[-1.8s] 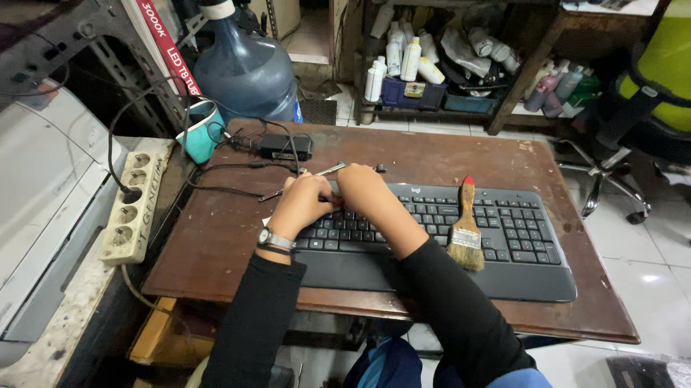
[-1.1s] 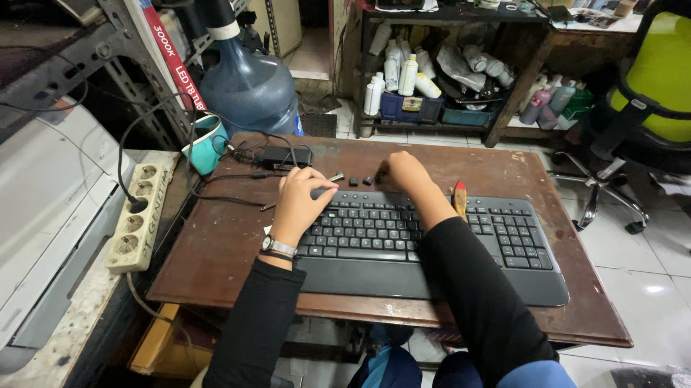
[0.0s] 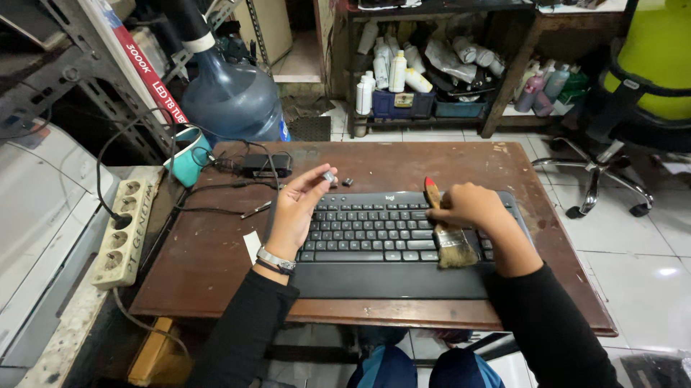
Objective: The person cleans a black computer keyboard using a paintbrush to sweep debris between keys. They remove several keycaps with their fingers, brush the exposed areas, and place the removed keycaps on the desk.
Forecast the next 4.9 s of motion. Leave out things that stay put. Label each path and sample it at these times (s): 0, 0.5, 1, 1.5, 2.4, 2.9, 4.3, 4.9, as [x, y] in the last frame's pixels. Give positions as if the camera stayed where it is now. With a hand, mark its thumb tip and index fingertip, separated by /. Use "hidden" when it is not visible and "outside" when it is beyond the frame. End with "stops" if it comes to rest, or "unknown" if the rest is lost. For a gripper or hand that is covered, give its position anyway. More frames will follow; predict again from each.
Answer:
wooden paintbrush with red tip: [445, 224] [472, 154] [471, 169] [478, 169] [481, 164] [481, 163] [489, 171] [495, 158]
small black keycap: [328, 176] [405, 167] [396, 178] [401, 176] stops
left hand: [328, 183]/[326, 163] [403, 172]/[403, 155] [401, 177]/[400, 162] [403, 178]/[401, 164] [400, 180]/[403, 162] [396, 181]/[394, 154] [403, 179]/[396, 166] [400, 177]/[406, 162]
right hand: [427, 215]/[447, 219] [454, 153]/[476, 144] [448, 185]/[471, 170] [447, 184]/[469, 174] [441, 183]/[462, 173] [445, 183]/[463, 172] [448, 192]/[470, 183] [459, 170]/[477, 162]

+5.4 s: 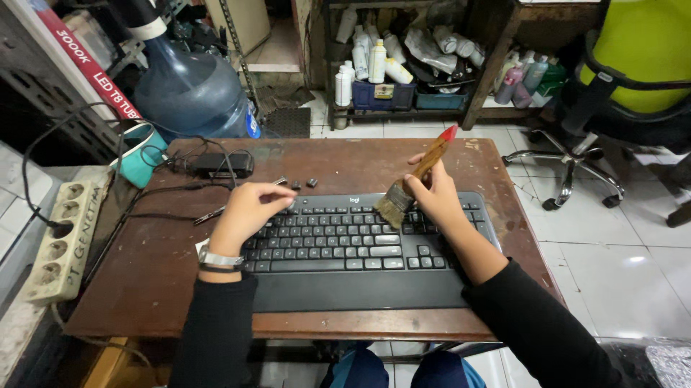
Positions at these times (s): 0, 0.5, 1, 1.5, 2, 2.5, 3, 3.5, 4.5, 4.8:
wooden paintbrush with red tip: [416, 179] [415, 176] [414, 178] [416, 176] [451, 165] [443, 184] [442, 178] [426, 179] [393, 223] [393, 223]
small black keycap: [290, 202] [262, 218] [261, 214] [274, 209] [354, 167] [360, 171] [358, 169] [313, 175] [265, 217] [266, 218]
left hand: [290, 201]/[295, 194] [261, 219]/[262, 210] [259, 222]/[264, 202] [274, 213]/[279, 199] [348, 172]/[357, 157] [357, 176]/[361, 156] [355, 174]/[358, 157] [314, 186]/[305, 149] [265, 227]/[271, 212] [266, 228]/[271, 213]
right hand: [409, 177]/[413, 162] [409, 176]/[411, 161] [409, 177]/[411, 163] [409, 174]/[411, 159] [439, 161]/[455, 151] [416, 185]/[437, 175] [420, 180]/[438, 169] [416, 178]/[416, 155] [384, 215]/[384, 189] [383, 214]/[383, 190]

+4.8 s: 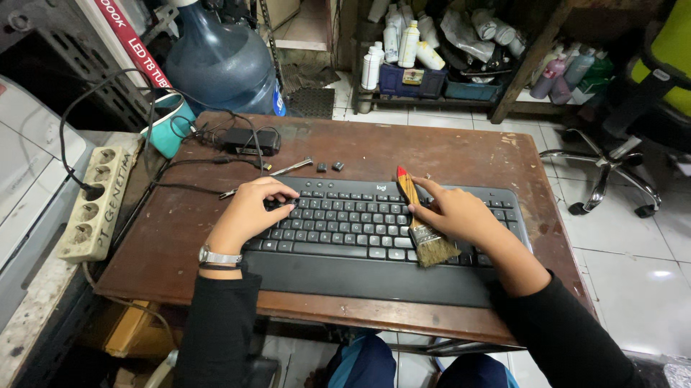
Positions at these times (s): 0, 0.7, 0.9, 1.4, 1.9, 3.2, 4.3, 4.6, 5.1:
left hand: [291, 212]/[297, 197] [291, 209]/[296, 198] [291, 209]/[299, 194] [289, 205]/[297, 202] [287, 208]/[296, 198] [286, 205]/[296, 198] [295, 215]/[297, 201] [301, 216]/[295, 197] [290, 188]/[294, 177]

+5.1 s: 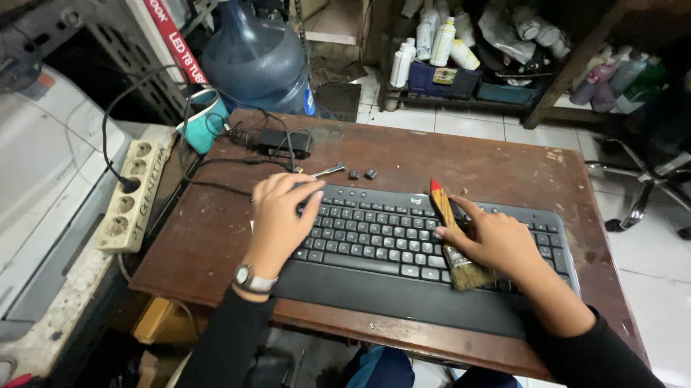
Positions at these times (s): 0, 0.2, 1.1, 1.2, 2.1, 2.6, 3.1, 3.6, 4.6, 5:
wooden paintbrush with red tip: [452, 235] [451, 232] [517, 172] [526, 170] [482, 225] [500, 181] [490, 202] [521, 197] [508, 212] [501, 213]
small black keycap: [370, 174] [369, 173] [416, 179] [432, 192] [426, 195] [424, 177] [426, 189] [422, 183] [427, 177] [427, 173]
left hand: [321, 196]/[326, 184] [362, 186]/[369, 172] [426, 189]/[435, 159] [439, 202]/[452, 172] [427, 198]/[445, 149] [427, 184]/[423, 135] [433, 198]/[446, 152] [436, 192]/[445, 172] [434, 179]/[435, 163] [432, 177]/[433, 159]
right hand: [444, 231]/[453, 200] [442, 228]/[452, 199] [516, 170]/[536, 153] [524, 167]/[552, 151] [451, 217]/[442, 207] [483, 186]/[492, 182] [469, 204]/[468, 187] [491, 184]/[494, 167] [466, 206]/[465, 183] [464, 204]/[457, 186]

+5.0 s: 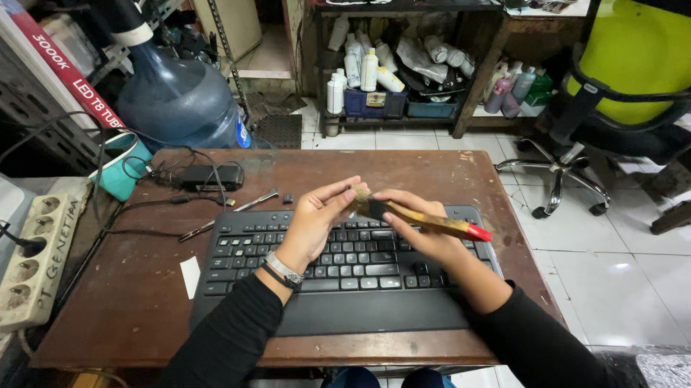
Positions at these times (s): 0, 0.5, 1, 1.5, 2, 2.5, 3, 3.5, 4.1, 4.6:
wooden paintbrush with red tip: [417, 217] [414, 221] [420, 212] [411, 208] [408, 212] [406, 213] stops
small black keycap: [354, 191] [353, 193] [259, 215] [244, 240] [244, 241] [241, 238] [240, 237] [243, 239] hidden hidden
left hand: [355, 193]/[356, 176] [359, 198]/[357, 176] [271, 224]/[265, 208] [253, 249]/[248, 235] [248, 251]/[249, 240] [234, 244]/[240, 235] [238, 241]/[246, 232] [241, 245]/[247, 235] [243, 257]/[252, 241] [246, 261]/[250, 239]
right hand: [385, 214]/[376, 198] [382, 219]/[373, 201] [398, 218]/[392, 221] [398, 220]/[391, 217] [396, 222]/[388, 221] [398, 221]/[387, 222] [395, 223]/[387, 222] stops

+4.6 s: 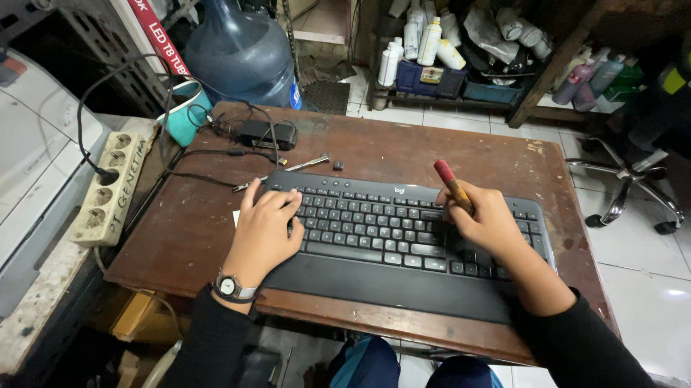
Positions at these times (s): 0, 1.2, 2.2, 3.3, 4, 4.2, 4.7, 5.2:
wooden paintbrush with red tip: [458, 197] [507, 183] [494, 194] [491, 194] [508, 196] [481, 213] [512, 195] [476, 203]
small black keycap: [338, 165] [368, 153] [425, 170] [428, 175] [427, 169] [418, 176] [385, 182] [353, 188]
left hand: [295, 219]/[300, 198] [366, 159]/[370, 146] [423, 181]/[424, 165] [429, 186]/[433, 156] [422, 169]/[425, 169] [421, 169]/[426, 169] [410, 193]/[423, 184] [356, 194]/[361, 181]
right hand: [447, 209]/[441, 203] [487, 170]/[473, 162] [463, 179]/[466, 174] [455, 181]/[457, 170] [473, 181]/[471, 158] [445, 199]/[444, 185] [486, 192]/[469, 211] [463, 203]/[436, 213]

